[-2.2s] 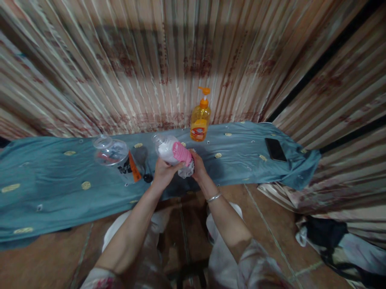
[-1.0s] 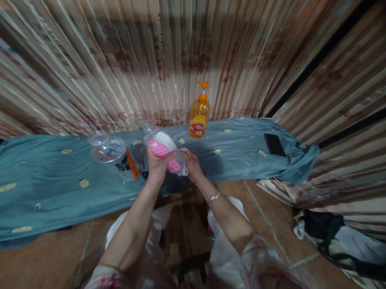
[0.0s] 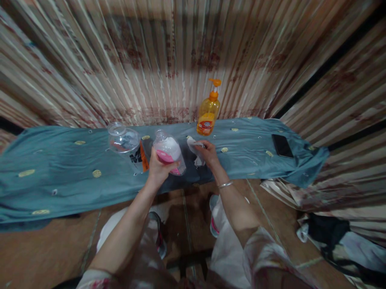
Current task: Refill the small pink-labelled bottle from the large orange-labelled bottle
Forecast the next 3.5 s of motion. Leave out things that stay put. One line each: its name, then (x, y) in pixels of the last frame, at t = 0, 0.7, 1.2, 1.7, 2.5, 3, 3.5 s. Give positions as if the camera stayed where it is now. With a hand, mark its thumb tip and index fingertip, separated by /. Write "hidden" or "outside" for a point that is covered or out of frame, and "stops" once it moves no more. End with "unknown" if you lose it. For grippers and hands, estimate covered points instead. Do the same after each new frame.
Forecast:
small pink-labelled bottle: (166, 151) (157, 149) (150, 152) (159, 155) (146, 162) (146, 164) (156, 160)
white wipe: (196, 150) (188, 157) (192, 165) stops
white bottle cap: hidden (162, 176) (170, 170) (177, 165) (167, 170) hidden hidden
right hand: (193, 145)/(195, 144) (185, 161)/(183, 152) (162, 180)/(164, 168) (179, 167)/(177, 161) (166, 173)/(166, 165) (158, 172)/(158, 172) (170, 149)/(172, 140)

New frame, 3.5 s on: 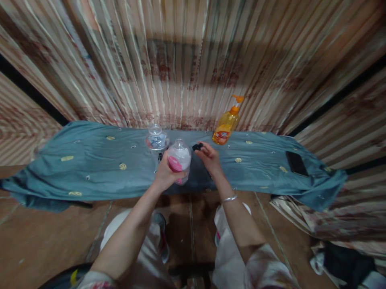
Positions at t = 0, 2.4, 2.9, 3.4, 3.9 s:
small pink-labelled bottle: (180, 159) (205, 150) (203, 150) (205, 153) (208, 155)
black bottle cap: (197, 147) (211, 130) (206, 135) (212, 133) (217, 139)
left hand: (187, 172)/(176, 153) (213, 168)/(193, 144) (208, 165)/(199, 145) (207, 171)/(202, 151) (209, 173)/(204, 152)
right hand: (193, 151)/(193, 143) (199, 146)/(206, 139) (200, 148)/(205, 127) (209, 144)/(208, 136) (217, 147)/(213, 142)

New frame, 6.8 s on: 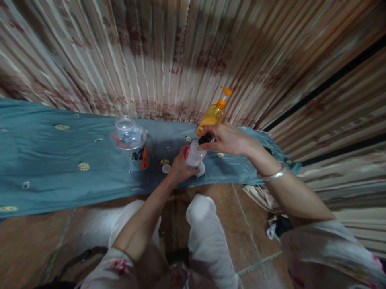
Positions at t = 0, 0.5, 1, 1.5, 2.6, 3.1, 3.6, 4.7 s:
small pink-labelled bottle: (195, 154) (196, 153) (196, 154) (195, 153) (195, 153) (197, 150) (202, 139) (216, 132)
black bottle cap: (206, 139) (208, 139) (207, 138) (205, 138) (206, 139) (206, 135) (212, 123) (224, 117)
left hand: (196, 170)/(191, 148) (197, 169)/(193, 148) (197, 169)/(192, 148) (196, 169)/(191, 147) (196, 169)/(191, 147) (196, 166)/(191, 144) (199, 155)/(190, 128) (208, 142)/(207, 131)
right hand: (200, 148)/(198, 137) (201, 150)/(201, 138) (201, 146)/(201, 140) (200, 145)/(198, 136) (201, 145)/(200, 138) (201, 142)/(201, 138) (203, 129)/(207, 124) (218, 118)/(224, 117)

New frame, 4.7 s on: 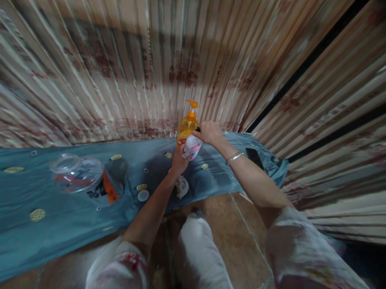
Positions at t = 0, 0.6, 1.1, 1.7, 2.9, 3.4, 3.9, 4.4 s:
small pink-labelled bottle: (192, 147) (191, 149) (185, 151) stops
large clear orange-labelled bottle: (89, 180) (89, 180) (89, 180) (90, 183) (128, 175) (135, 175) stops
white bottle cap: (143, 195) (143, 195) (143, 195) (144, 196) (144, 170) (141, 168) (151, 165) (152, 166)
left hand: (190, 156)/(187, 144) (184, 166)/(178, 151) (124, 216)/(102, 201) (116, 182)/(46, 173) (140, 181)/(110, 164) (146, 183)/(127, 164) (145, 185)/(129, 164) (147, 184)/(131, 165)
right hand: (193, 132)/(200, 128) (192, 133)/(202, 128) (148, 185)/(149, 175) (138, 204)/(144, 189) (142, 174)/(146, 161) (148, 173)/(134, 165) (144, 173)/(152, 162) (151, 177)/(148, 157)

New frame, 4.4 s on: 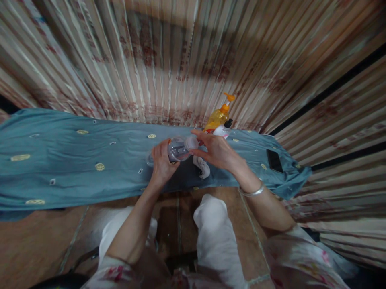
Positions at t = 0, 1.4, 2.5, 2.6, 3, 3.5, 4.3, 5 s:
white wipe: (201, 167) (201, 167) (201, 167) (201, 167) (201, 167) (201, 167) (198, 162) (188, 135)
white bottle cap: (191, 142) (187, 140) (175, 135) (176, 136) (176, 135) (175, 135) (160, 126) (172, 125)
left hand: (178, 160)/(170, 141) (179, 159)/(168, 140) (177, 158)/(163, 140) (178, 158)/(163, 140) (177, 159)/(162, 140) (177, 159)/(161, 140) (174, 155)/(157, 140) (185, 153)/(168, 140)
right hand: (190, 151)/(188, 135) (186, 145)/(186, 141) (173, 142)/(175, 133) (171, 141)/(179, 133) (170, 140)/(178, 132) (170, 141)/(175, 132) (200, 168)/(200, 157) (185, 142)/(183, 127)

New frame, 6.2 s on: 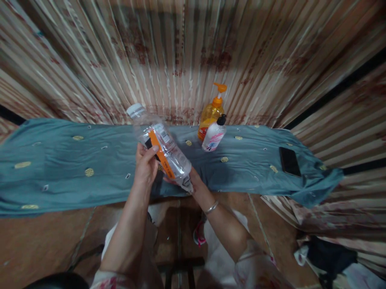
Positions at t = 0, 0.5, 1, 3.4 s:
white wipe: (185, 185) (183, 181) (179, 165) (188, 155)
white bottle cap: (135, 111) (146, 116) (154, 120) hidden
right hand: (178, 157)/(173, 160) (179, 156)/(176, 157) (175, 155)/(175, 149) (189, 143)/(184, 135)

